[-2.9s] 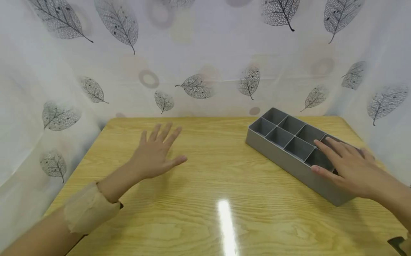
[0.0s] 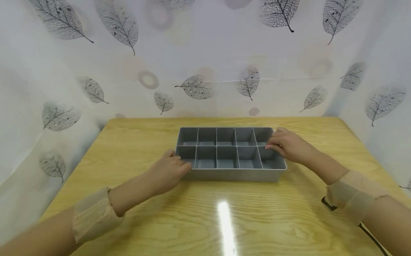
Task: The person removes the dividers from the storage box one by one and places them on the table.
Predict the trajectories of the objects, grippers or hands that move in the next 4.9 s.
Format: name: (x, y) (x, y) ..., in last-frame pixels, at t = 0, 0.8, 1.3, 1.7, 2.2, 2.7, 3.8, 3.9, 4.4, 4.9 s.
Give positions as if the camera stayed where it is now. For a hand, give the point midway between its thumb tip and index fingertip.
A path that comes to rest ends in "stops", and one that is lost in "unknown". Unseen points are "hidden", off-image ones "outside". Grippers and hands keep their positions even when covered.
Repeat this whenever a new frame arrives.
gray compartment storage box: (229, 153) (222, 163) stops
gray plastic divider: (259, 159) (259, 159) (259, 159) (259, 159) (247, 164) (248, 163) (251, 162) (251, 161) (252, 159) (258, 151)
right hand: (267, 150) (261, 158) (265, 154) (266, 163) (258, 174) (259, 174) (262, 168) (262, 167) (265, 164) (275, 154)

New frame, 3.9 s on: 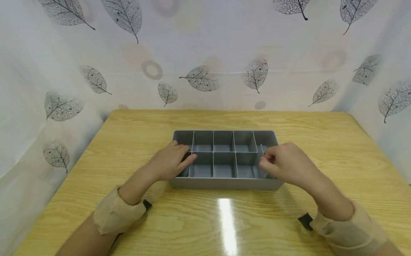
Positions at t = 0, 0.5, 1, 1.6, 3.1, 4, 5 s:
gray plastic divider: (262, 159) (262, 157) (269, 149) (296, 124) (289, 140) (282, 135) (282, 135)
right hand: (270, 164) (273, 161) (285, 151) (308, 129) (296, 134) (259, 158) (265, 156)

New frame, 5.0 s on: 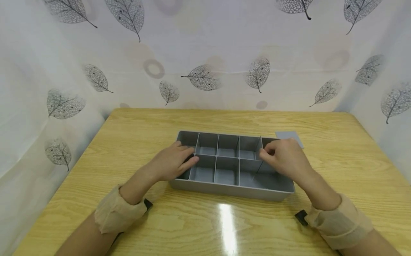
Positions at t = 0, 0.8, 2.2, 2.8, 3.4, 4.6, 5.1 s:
gray plastic divider: (261, 146) (262, 144) (264, 141) (273, 130) (301, 121) (311, 135) (310, 136)
right hand: (267, 156) (275, 151) (277, 149) (288, 141) (321, 125) (328, 138) (327, 143)

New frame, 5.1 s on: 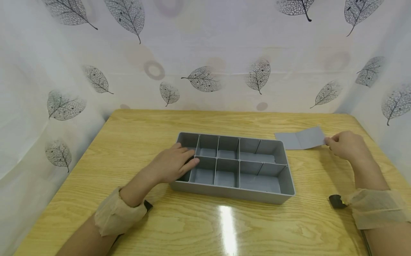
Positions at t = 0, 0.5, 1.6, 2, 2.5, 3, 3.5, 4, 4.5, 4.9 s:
gray plastic divider: (240, 174) (240, 174) (240, 174) (240, 174) (240, 174) (240, 175) (241, 173) (244, 169) (244, 166) (261, 151)
left hand: (196, 158) (196, 158) (196, 158) (196, 163) (194, 166) (194, 166) (193, 168) (195, 164) stops
right hand: (327, 144) (327, 147) (307, 139) (268, 157) (241, 190) (246, 188) (248, 184) (251, 180) (256, 176) (281, 161)

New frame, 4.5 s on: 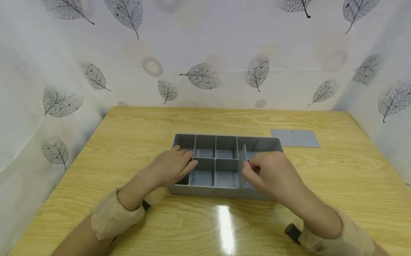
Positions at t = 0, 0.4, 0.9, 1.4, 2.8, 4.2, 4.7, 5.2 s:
gray compartment storage box: (229, 166) (229, 166) (229, 166) (229, 166) (216, 163) (216, 163) (220, 167) (220, 167)
gray plastic divider: (243, 163) (261, 148) (298, 128) (301, 140) (291, 156) stops
left hand: (194, 160) (194, 159) (194, 160) (194, 161) (178, 159) (178, 159) (180, 163) (180, 164)
right hand: (255, 172) (280, 157) (318, 133) (319, 142) (307, 161) (305, 155) (279, 143) (236, 158)

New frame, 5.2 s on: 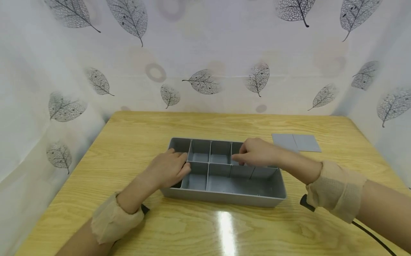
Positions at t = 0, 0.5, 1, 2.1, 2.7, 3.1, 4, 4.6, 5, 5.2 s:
gray plastic divider: (231, 153) (231, 151) (232, 149) (238, 133) (272, 132) (303, 133) (319, 158) (317, 159) stops
right hand: (238, 162) (234, 160) (233, 158) (248, 133) (289, 139) (319, 142) (330, 161) stops

